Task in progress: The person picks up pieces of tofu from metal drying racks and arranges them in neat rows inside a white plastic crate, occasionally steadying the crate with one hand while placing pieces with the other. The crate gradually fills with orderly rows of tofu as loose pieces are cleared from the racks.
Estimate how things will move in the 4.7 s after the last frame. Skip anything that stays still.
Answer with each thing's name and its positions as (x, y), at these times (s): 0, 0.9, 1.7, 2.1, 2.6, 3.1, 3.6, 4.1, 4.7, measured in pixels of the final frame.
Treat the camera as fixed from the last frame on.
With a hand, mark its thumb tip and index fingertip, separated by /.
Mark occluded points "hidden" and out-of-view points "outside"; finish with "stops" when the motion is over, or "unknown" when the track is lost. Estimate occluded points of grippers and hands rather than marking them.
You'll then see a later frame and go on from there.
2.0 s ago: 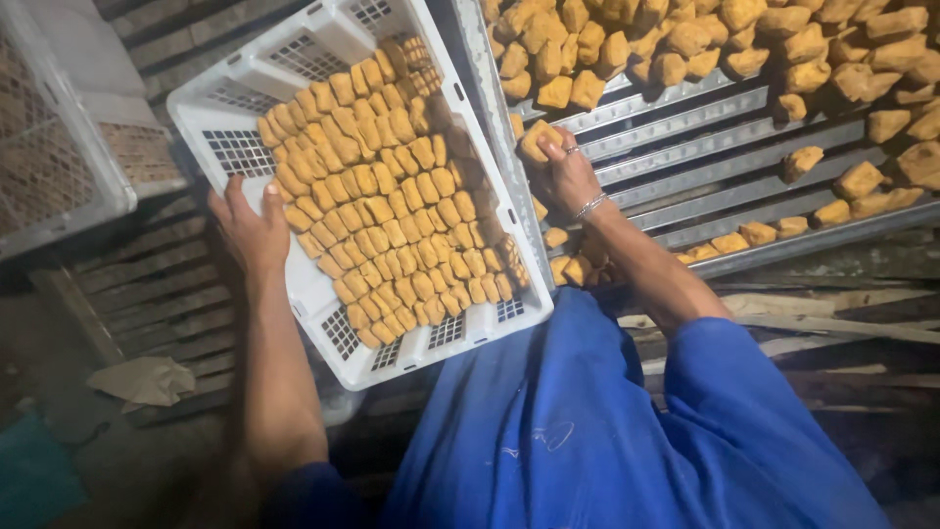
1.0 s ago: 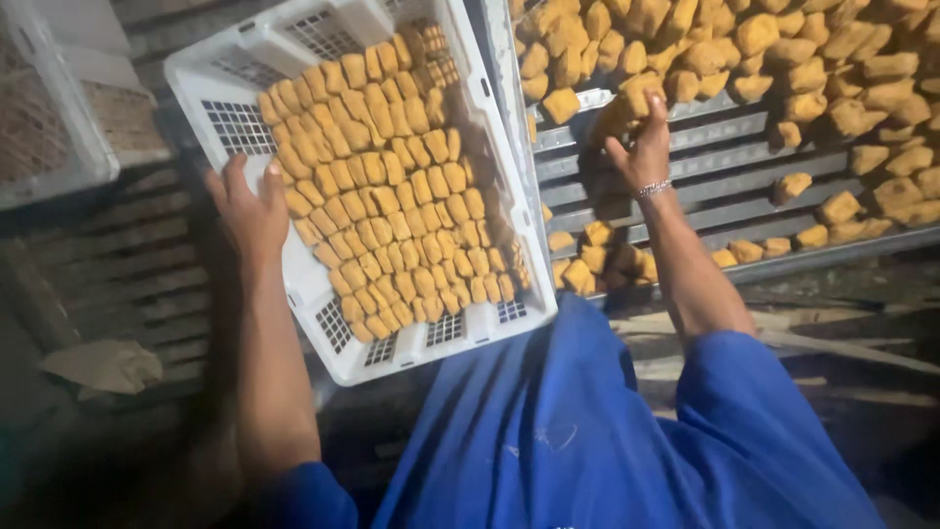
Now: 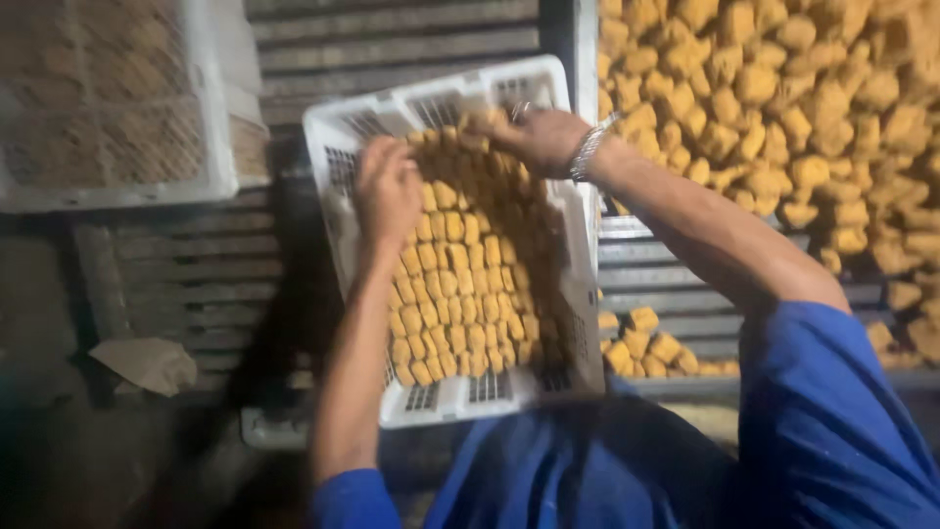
first handful of fried tofu pieces: (485, 123) (456, 140) hidden hidden hidden hidden hidden hidden hidden
second handful of fried tofu pieces: hidden hidden hidden hidden (768, 303) (795, 273) (828, 282) (794, 257) (793, 222)
left hand: (405, 171)/(406, 154) (449, 176)/(430, 148) (398, 161)/(378, 139) (385, 159)/(366, 141) (389, 156)/(372, 135) (394, 158)/(375, 138) (392, 162)/(372, 141) (397, 164)/(377, 145) (405, 159)/(382, 139)
right hand: (527, 157)/(490, 135) (492, 152)/(490, 121) (824, 227)/(889, 230) (719, 289)/(735, 277) (761, 297)/(780, 305) (789, 276)/(806, 272) (806, 277)/(835, 281) (767, 268)/(802, 254) (764, 217)/(830, 214)

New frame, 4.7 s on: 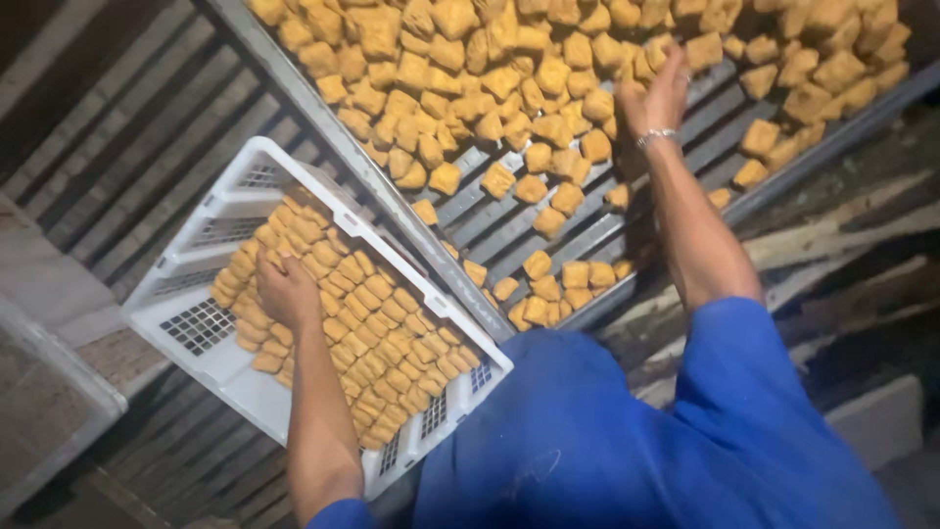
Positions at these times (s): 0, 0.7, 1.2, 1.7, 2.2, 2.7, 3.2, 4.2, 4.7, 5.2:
second handful of fried tofu pieces: (649, 62) (653, 60) (703, 35) (656, 70) (601, 88) (601, 96) (603, 148) (265, 245) (306, 243) (269, 246)
left hand: (285, 251)/(258, 247) (287, 249)/(261, 244) (288, 252)/(262, 248) (289, 251)/(263, 247) (292, 248)/(266, 242) (296, 243)/(272, 236) (295, 238)/(271, 231) (208, 239)/(204, 234) (238, 225)/(259, 241) (259, 268)/(261, 276)
right hand: (622, 75)/(674, 32) (629, 82)/(665, 52) (688, 52)/(726, 4) (643, 99)/(671, 52) (570, 117)/(618, 67) (579, 116)/(634, 72) (594, 184)/(603, 145) (301, 249)/(268, 252) (304, 252)/(303, 245) (318, 276)/(295, 252)

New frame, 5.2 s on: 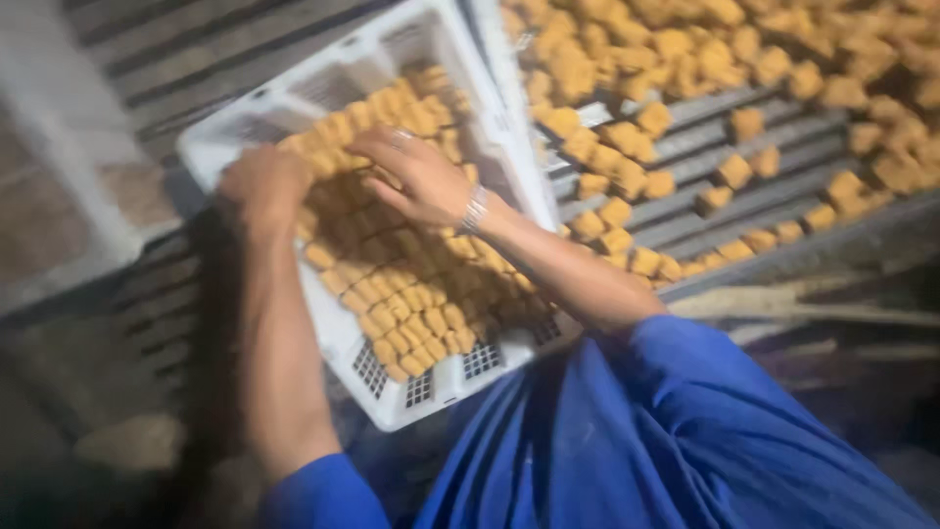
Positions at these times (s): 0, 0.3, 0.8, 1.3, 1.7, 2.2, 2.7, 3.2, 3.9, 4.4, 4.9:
third handful of fried tofu pieces: hidden (721, 168) (715, 163) (717, 117) (663, 152) (644, 169) (599, 152) (614, 170) (633, 148) (418, 58) (402, 90)
left hand: (294, 156)/(287, 167) (307, 134)/(288, 135) (235, 200)/(197, 182) (228, 205)/(197, 191) (227, 210)/(203, 197) (235, 203)/(212, 192) (242, 192)/(223, 185) (251, 186)/(232, 178) (286, 178)/(262, 167) (438, 164)/(426, 161) (404, 121)/(379, 86)
right hand: (385, 183)/(371, 148) (681, 182)/(693, 165) (694, 181)/(717, 173) (697, 134)/(729, 113) (644, 170)/(683, 141) (618, 186)/(655, 163) (589, 179)/(607, 140) (601, 196)/(626, 152) (624, 177)/(633, 140) (461, 100)/(421, 63) (435, 99)/(402, 76)

